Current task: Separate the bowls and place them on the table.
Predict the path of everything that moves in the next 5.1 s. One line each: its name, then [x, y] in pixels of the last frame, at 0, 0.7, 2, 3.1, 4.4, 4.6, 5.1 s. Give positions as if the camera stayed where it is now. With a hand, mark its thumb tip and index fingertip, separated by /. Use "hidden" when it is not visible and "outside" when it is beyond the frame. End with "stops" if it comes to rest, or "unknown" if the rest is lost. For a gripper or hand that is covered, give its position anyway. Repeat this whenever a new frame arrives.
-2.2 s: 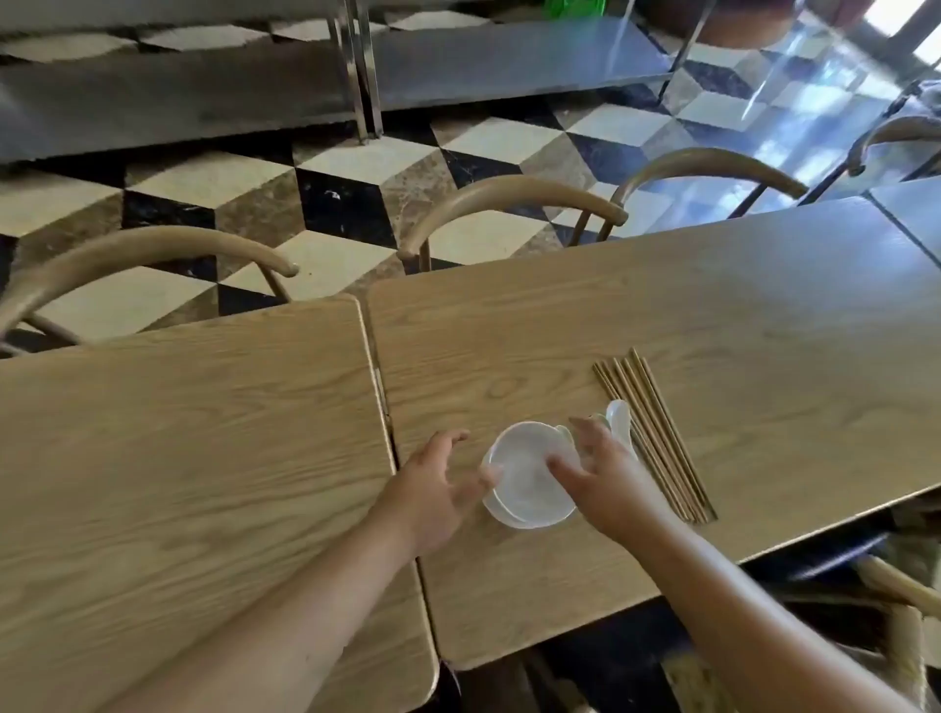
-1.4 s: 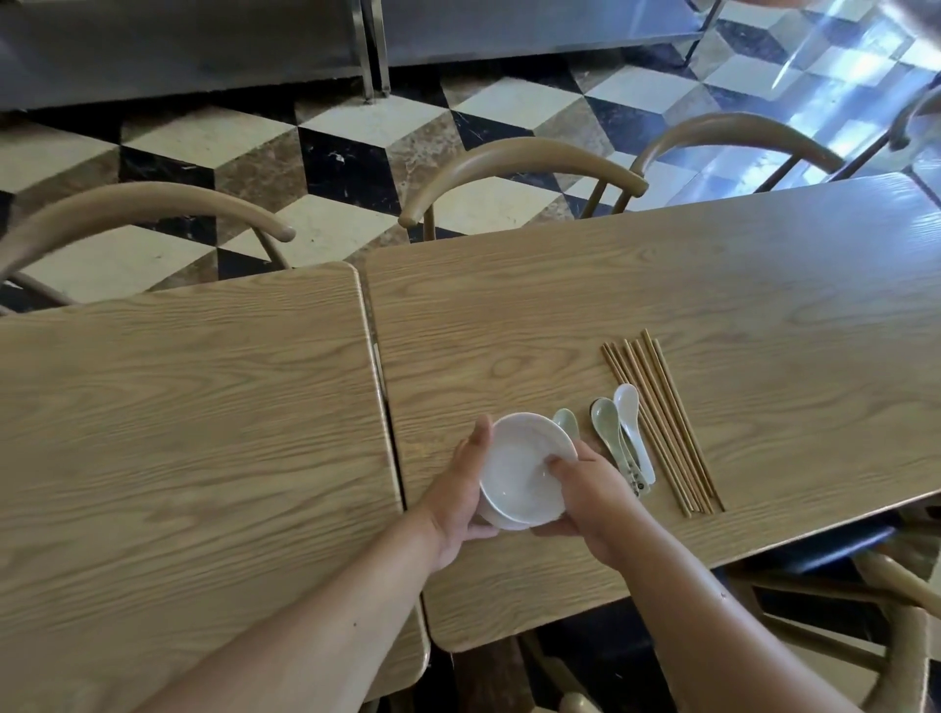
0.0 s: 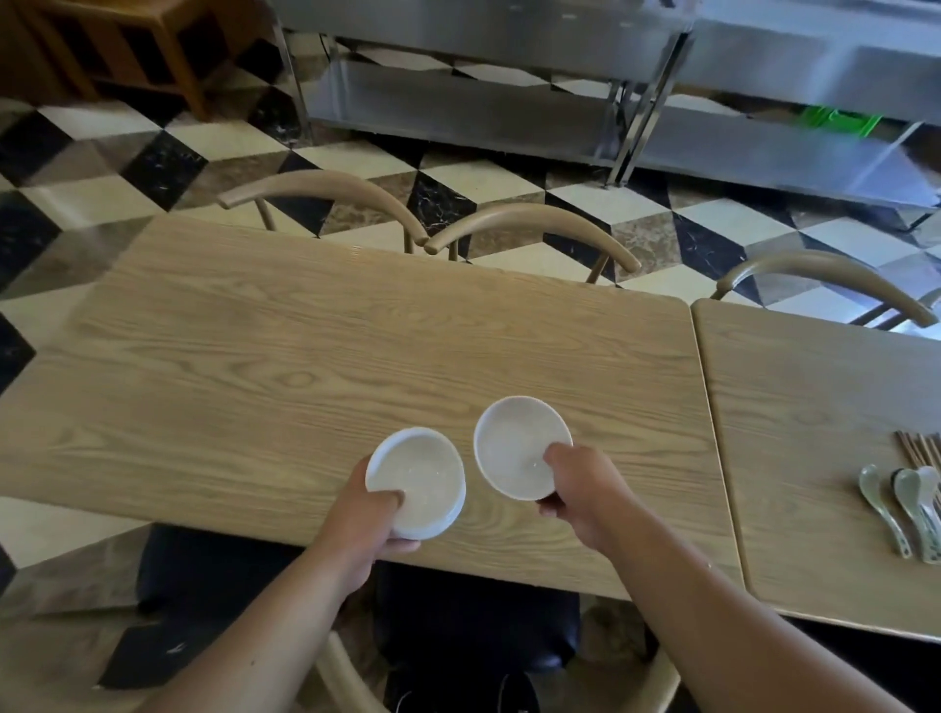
small white bowl: [522, 447] [549, 476] stops
small white bowl: [416, 479] [435, 477] [107, 386] [208, 404] stops
small white bowl: hidden hidden [33, 423] outside outside outside outside
left hand: [397, 497]/[397, 456] [426, 493]/[420, 456] [15, 438]/[37, 384] outside outside outside outside
right hand: [549, 459]/[542, 455] [574, 504]/[567, 486] [117, 376]/[124, 386] outside outside outside outside

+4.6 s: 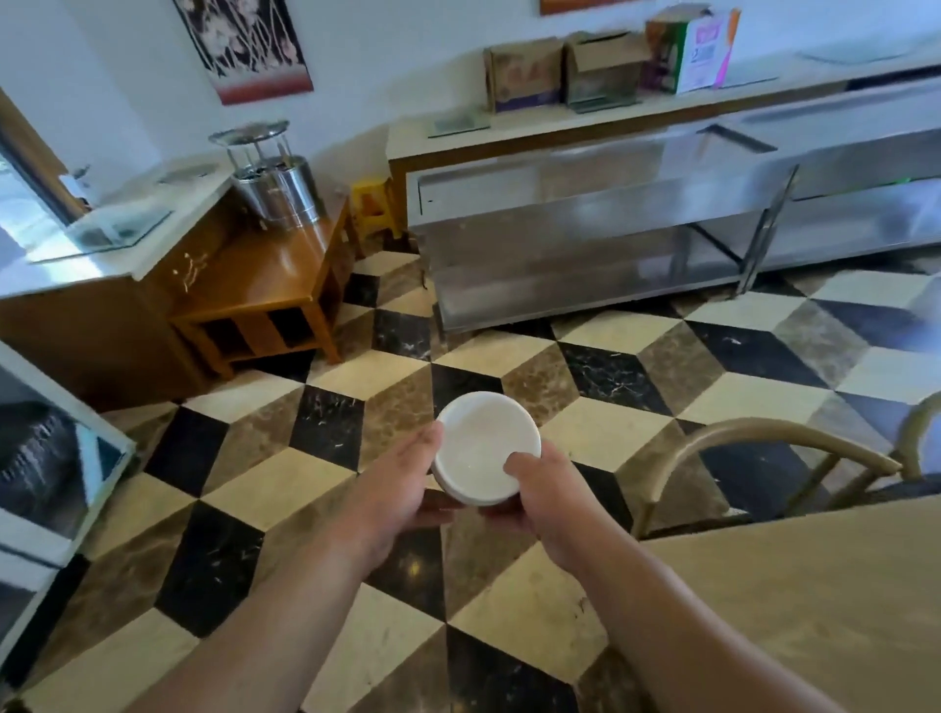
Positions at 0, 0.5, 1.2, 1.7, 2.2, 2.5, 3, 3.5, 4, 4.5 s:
small white bowl: [487, 447] [531, 290] [723, 266] [885, 266] [923, 275] [855, 364] [856, 538] [857, 586] [853, 595] [853, 595]
small white bowl: hidden hidden hidden hidden hidden hidden [935, 455] outside outside outside
left hand: [440, 418]/[455, 428] [496, 248]/[509, 262] [712, 224]/[711, 238] [888, 203]/[888, 229] [939, 227]/outside [893, 330]/[900, 345] [925, 481]/outside outside outside outside
right hand: [508, 458]/[510, 436] [537, 302]/[554, 295] [724, 279]/[731, 278] [882, 291]/[884, 295] [912, 293]/[905, 299] [831, 373]/[828, 393] [830, 534]/[835, 553] [832, 580]/[833, 603] outside outside

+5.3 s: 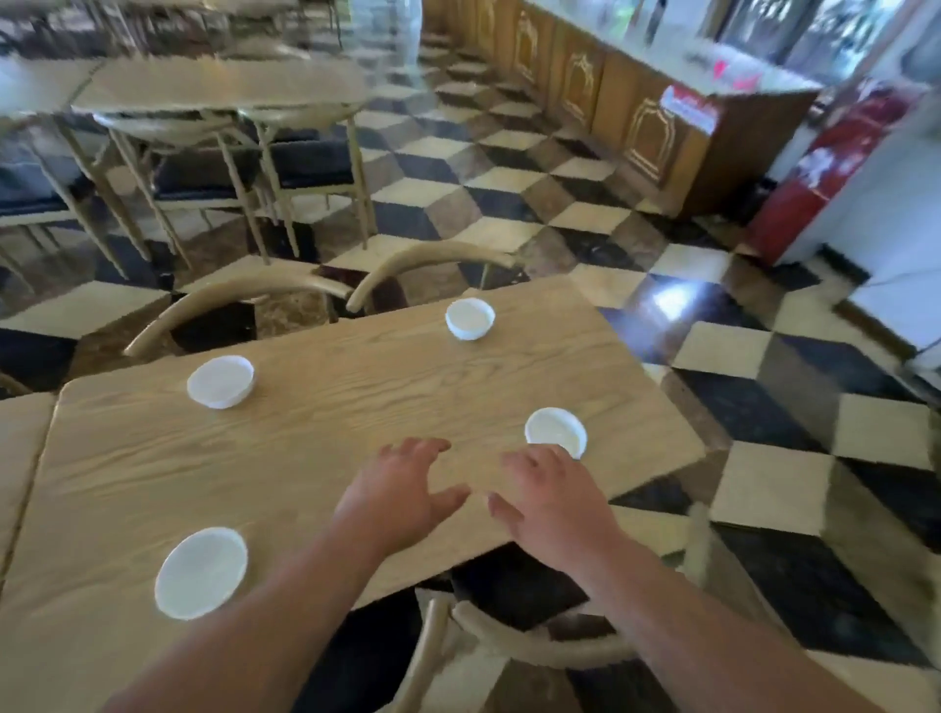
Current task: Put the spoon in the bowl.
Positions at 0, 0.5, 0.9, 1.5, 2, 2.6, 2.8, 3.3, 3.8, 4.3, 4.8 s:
left hand: [469, 484]/[447, 438] outside outside outside outside/[936, 194] [763, 165]/[730, 154] [713, 138]/[679, 128] [599, 91]/[569, 88] [495, 70]/[464, 71] [363, 54]/[331, 58] [235, 78]/[203, 89]
right hand: [487, 493]/[501, 460] outside outside outside outside [801, 153]/[783, 153] [753, 119]/[734, 125] [623, 81]/[607, 91] [510, 51]/[489, 57] [379, 33]/[361, 38] [244, 66]/[228, 80]

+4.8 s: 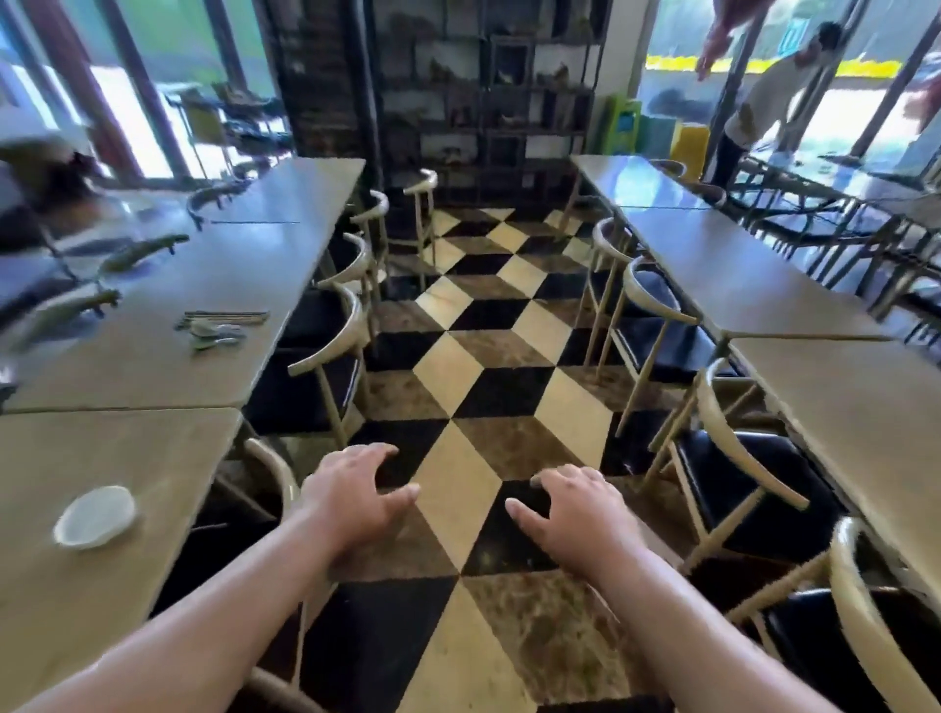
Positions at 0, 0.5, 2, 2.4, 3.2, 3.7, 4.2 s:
pale green ceramic spoon: [215, 343] [215, 343] [215, 343] [207, 340] [178, 313] [116, 379] [88, 474]
pale green ceramic spoon: [215, 332] [215, 332] [215, 332] [199, 336] [161, 314] [97, 399] [46, 535]
white ceramic spoon: hidden [213, 325] [213, 325] [205, 329] [163, 319] [84, 412] [17, 560]
left hand: [420, 483]/[394, 440] [308, 376]/[279, 365] [210, 327]/[207, 344] [215, 340]/[219, 346] [172, 301]/[192, 316] [95, 391]/[125, 380] [47, 530]/[57, 519]
right hand: [504, 498]/[530, 478] [368, 345]/[378, 333] [219, 318]/[226, 318] [213, 340]/[220, 334] [183, 317]/[189, 321] [116, 381]/[138, 386] [110, 463]/[118, 465]

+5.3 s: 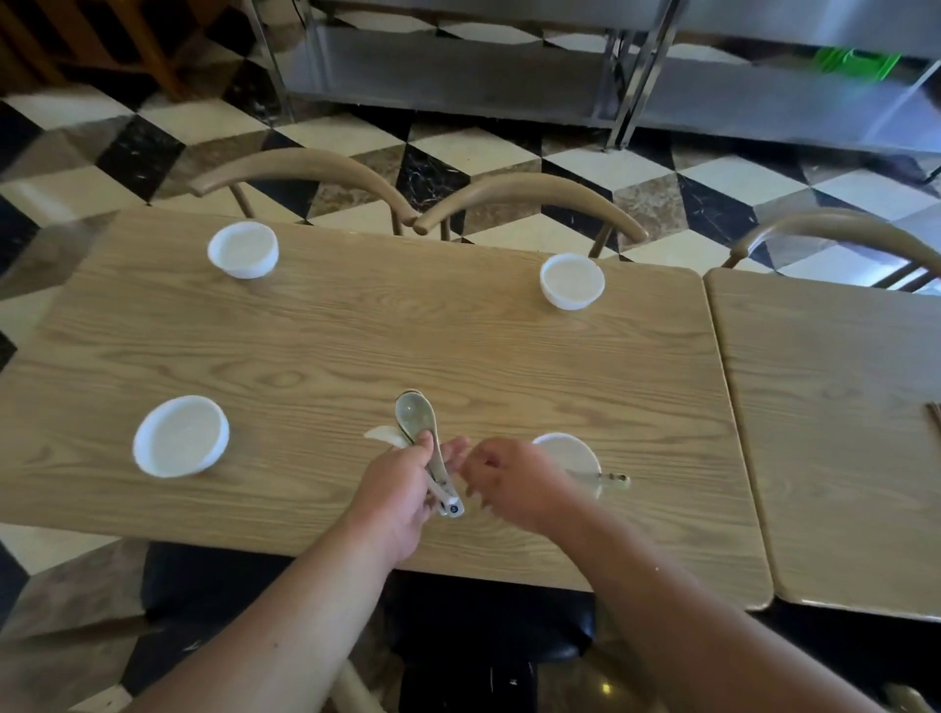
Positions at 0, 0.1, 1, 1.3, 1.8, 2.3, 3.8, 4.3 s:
pale green ceramic spoon: [426, 444] [366, 428] [182, 441] [189, 445] [205, 437] stops
pale green ceramic spoon: hidden hidden [64, 438] [79, 429] outside outside outside outside
white ceramic spoon: [391, 438] [328, 427] [14, 420] [29, 411] outside outside outside outside
left hand: [426, 436]/[446, 438] [366, 426]/[394, 433] [51, 421]/[75, 435] [69, 414]/[88, 429] outside outside outside outside
right hand: [466, 465]/[467, 486] [376, 471]/[372, 490] [220, 431]/[211, 438] [216, 435]/[224, 439] outside outside outside outside

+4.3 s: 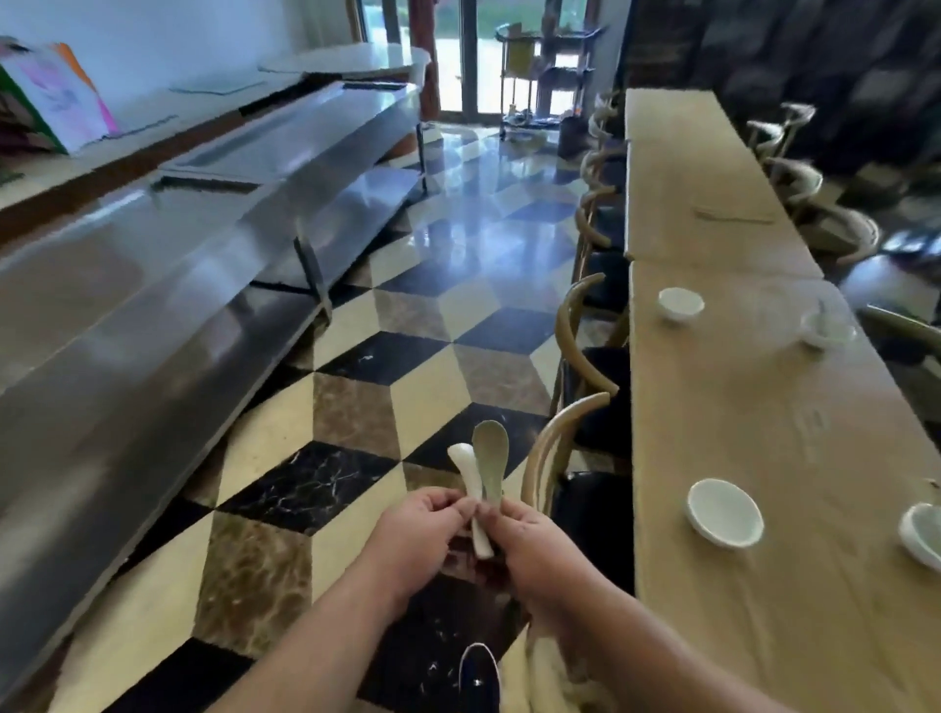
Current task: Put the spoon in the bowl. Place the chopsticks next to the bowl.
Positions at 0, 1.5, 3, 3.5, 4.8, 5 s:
pale green ceramic spoon: [491, 468] [697, 449] [731, 543] [731, 543] [731, 543] hidden
white ceramic spoon: [470, 479] [676, 411] [708, 327] [678, 299] hidden hidden
left hand: [470, 502]/[485, 509] [665, 424]/[655, 429] [703, 343]/[702, 350] [681, 305]/[681, 307] outside outside
right hand: [476, 503]/[454, 513] [645, 420]/[633, 412] [706, 338]/[697, 340] [686, 305]/[678, 314] outside outside

